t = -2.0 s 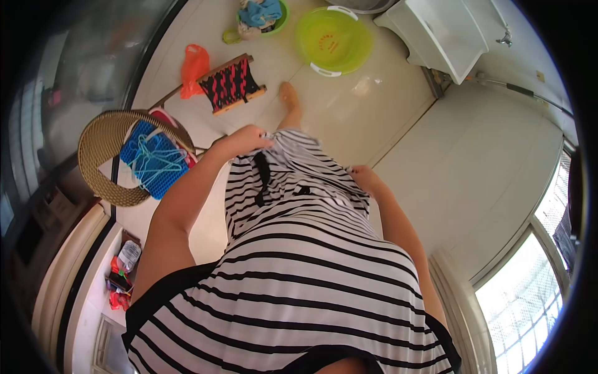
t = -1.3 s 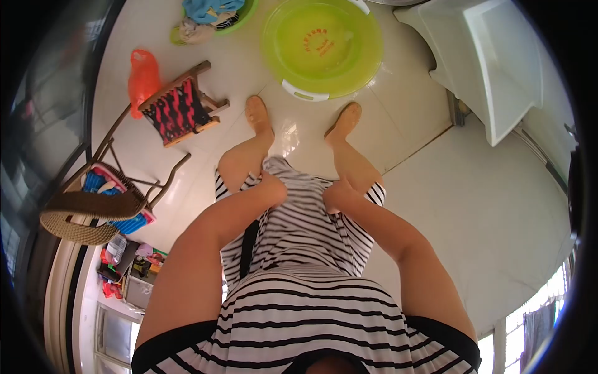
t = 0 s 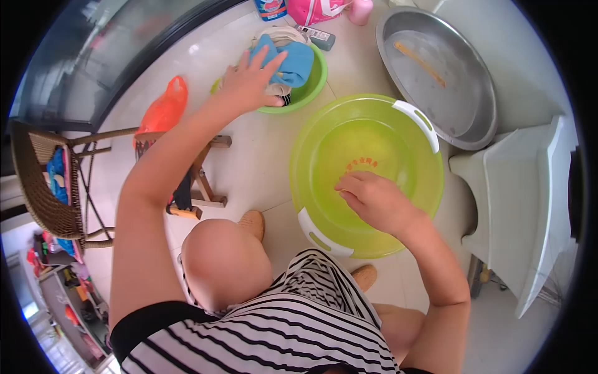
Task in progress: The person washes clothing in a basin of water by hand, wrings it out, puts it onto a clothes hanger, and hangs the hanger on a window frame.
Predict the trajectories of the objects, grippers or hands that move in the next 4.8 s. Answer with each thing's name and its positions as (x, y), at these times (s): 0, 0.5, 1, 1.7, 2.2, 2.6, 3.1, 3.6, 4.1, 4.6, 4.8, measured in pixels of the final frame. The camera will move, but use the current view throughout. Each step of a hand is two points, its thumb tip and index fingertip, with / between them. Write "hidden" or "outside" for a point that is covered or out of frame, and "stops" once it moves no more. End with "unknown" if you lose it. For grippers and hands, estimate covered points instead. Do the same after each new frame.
dark striped garment: (283, 97) (273, 88) (291, 86) (376, 171) (364, 163) (361, 173) (365, 171) (344, 149) (365, 151) (366, 184) (357, 185)
bunch of blue and beige clothes: (278, 61) (259, 62) (258, 66) (273, 71) stops
left hand: (273, 95)/(286, 53) (258, 55)/(255, 41) (258, 56)/(261, 42) (329, 153)/(352, 137) (353, 166)/(346, 158) (357, 148)/(373, 155) (333, 180)/(343, 155) (340, 185)/(340, 164) (346, 145)/(362, 149) (358, 204)/(357, 181) (357, 164)/(346, 147)
right hand: (348, 196)/(345, 190) (274, 100)/(284, 96) (294, 68)/(297, 66) (410, 161)/(405, 150) (369, 156)/(369, 152) (393, 171)/(382, 163) (415, 179)/(417, 166) (362, 166)/(364, 140) (354, 180)/(359, 166) (400, 173)/(406, 165) (368, 180)/(375, 164)

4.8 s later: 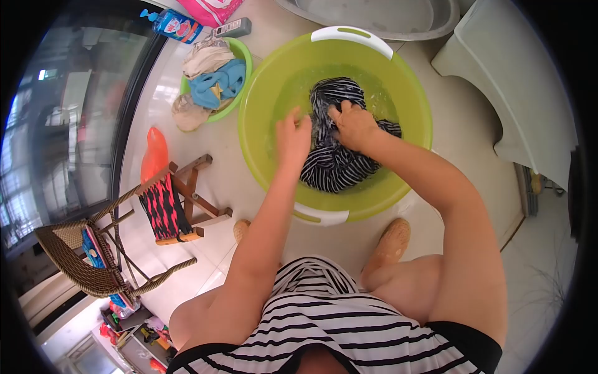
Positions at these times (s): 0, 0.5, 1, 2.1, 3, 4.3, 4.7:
dark striped garment: (340, 140) (343, 127) (332, 125) (334, 115) (341, 120) (326, 108) (344, 113)
left hand: (313, 119)/(298, 108) (305, 106)/(329, 116) (282, 118)/(281, 108) (299, 104)/(326, 108) (296, 132)/(282, 121) (335, 150)/(333, 133) (327, 111)/(348, 114)
right hand: (340, 129)/(340, 109) (318, 132)/(320, 129) (380, 101)/(381, 91) (319, 150)/(302, 126) (364, 95)/(360, 84) (357, 123)/(349, 113) (309, 158)/(319, 150)

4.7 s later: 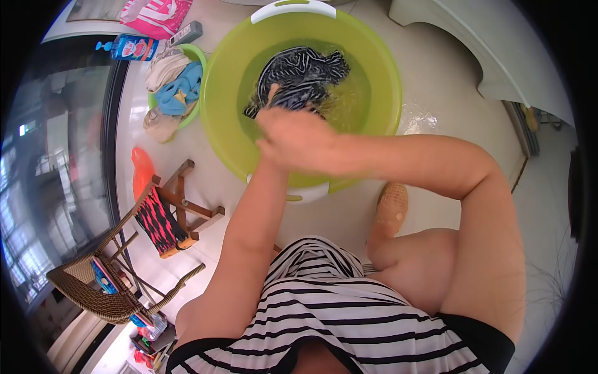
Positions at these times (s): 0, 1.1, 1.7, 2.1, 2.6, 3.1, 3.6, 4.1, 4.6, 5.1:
dark striped garment: (297, 82) (312, 80) (287, 92) (293, 90) (305, 96) (293, 93) (290, 103) (285, 89) (289, 96) (286, 98)
left hand: (282, 86)/(305, 83) (293, 88)/(314, 89) (322, 125)/(305, 120) (288, 90)/(308, 91) (312, 102)/(319, 98) (268, 95)/(255, 95) (261, 83)/(296, 73) (256, 89)/(259, 80) (259, 81)/(290, 81) (262, 82)/(277, 73)
right hand: (267, 136)/(278, 126) (281, 125)/(279, 105) (320, 119)/(309, 99) (298, 100)/(297, 90) (322, 71)/(330, 65) (318, 100)/(304, 83) (276, 178)/(260, 162) (325, 97)/(311, 75) (290, 85)/(317, 79) (294, 92)/(296, 83)

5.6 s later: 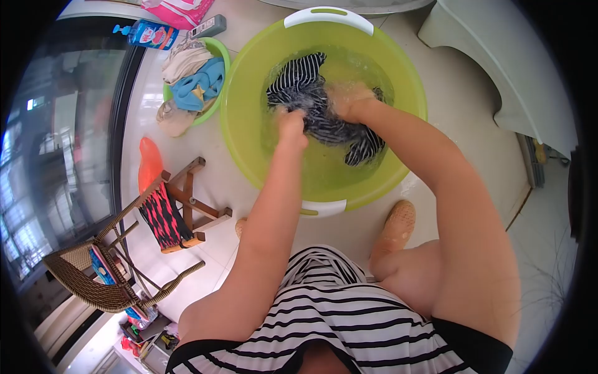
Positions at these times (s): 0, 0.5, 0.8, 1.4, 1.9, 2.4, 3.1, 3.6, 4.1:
dark striped garment: (318, 108) (308, 104) (312, 98) (318, 98) (316, 107) (327, 113) (320, 113) (321, 104) (328, 119)
left hand: (304, 111)/(294, 99) (278, 87)/(316, 81) (289, 89)/(287, 79) (297, 97)/(305, 100) (287, 106)/(304, 92) (300, 97)/(297, 91) (277, 91)/(312, 85) (289, 89)/(284, 93) (302, 92)/(293, 96)
right hand: (332, 110)/(337, 102) (289, 160)/(299, 142) (324, 99)/(331, 91) (329, 96)/(335, 85) (287, 154)/(292, 138) (331, 110)/(332, 92) (287, 165)/(287, 147) (328, 67)/(338, 67) (315, 88)/(332, 82)

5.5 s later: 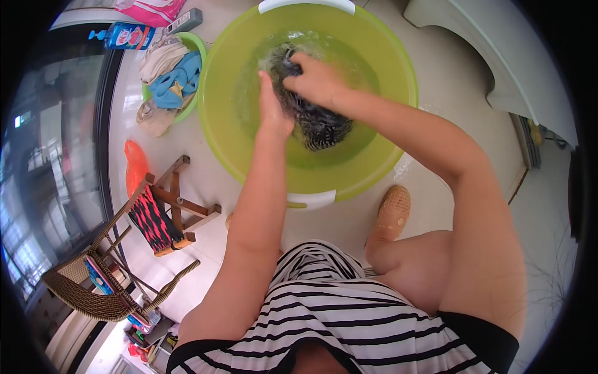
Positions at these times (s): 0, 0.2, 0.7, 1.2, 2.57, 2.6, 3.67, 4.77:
dark striped garment: (308, 103) (301, 112) (298, 93) (315, 109) (308, 100) (303, 104) (320, 106) (291, 100)
left hand: (261, 72)/(283, 72) (254, 81)/(290, 73) (266, 76)/(246, 70) (286, 80)/(296, 74) (265, 80)/(289, 80) (266, 80)/(292, 79) (328, 100)/(315, 92) (230, 85)/(231, 73)
right hand: (290, 82)/(295, 68) (261, 155)/(255, 136) (306, 63)/(322, 52) (289, 82)/(308, 75) (271, 124)/(279, 108) (267, 137)/(271, 120) (313, 66)/(323, 63) (355, 63)/(358, 55)

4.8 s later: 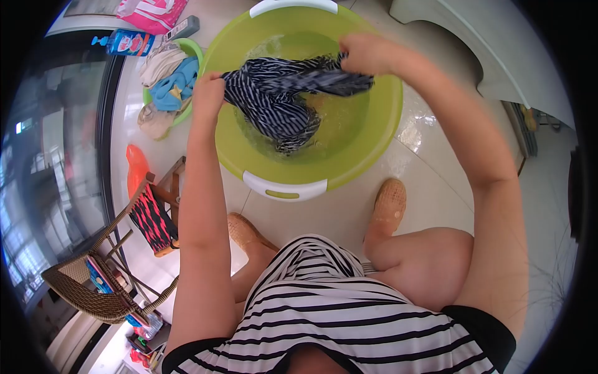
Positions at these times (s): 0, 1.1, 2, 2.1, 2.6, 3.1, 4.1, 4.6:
dark striped garment: (282, 96) (276, 100) (294, 96) (295, 93) (291, 99) (295, 93) (294, 88) (294, 107)
left hand: (225, 85)/(226, 75) (296, 84)/(291, 82) (267, 75)/(279, 74) (272, 77)/(281, 79) (268, 79)/(284, 75) (267, 73)/(281, 63) (257, 80)/(281, 71) (279, 77)/(296, 77)
right hand: (340, 58)/(343, 51) (307, 91)/(295, 70) (299, 62)/(296, 55) (309, 57)/(309, 46) (298, 78)/(298, 65) (275, 56)/(283, 53) (259, 119)/(255, 111) (289, 85)/(277, 67)

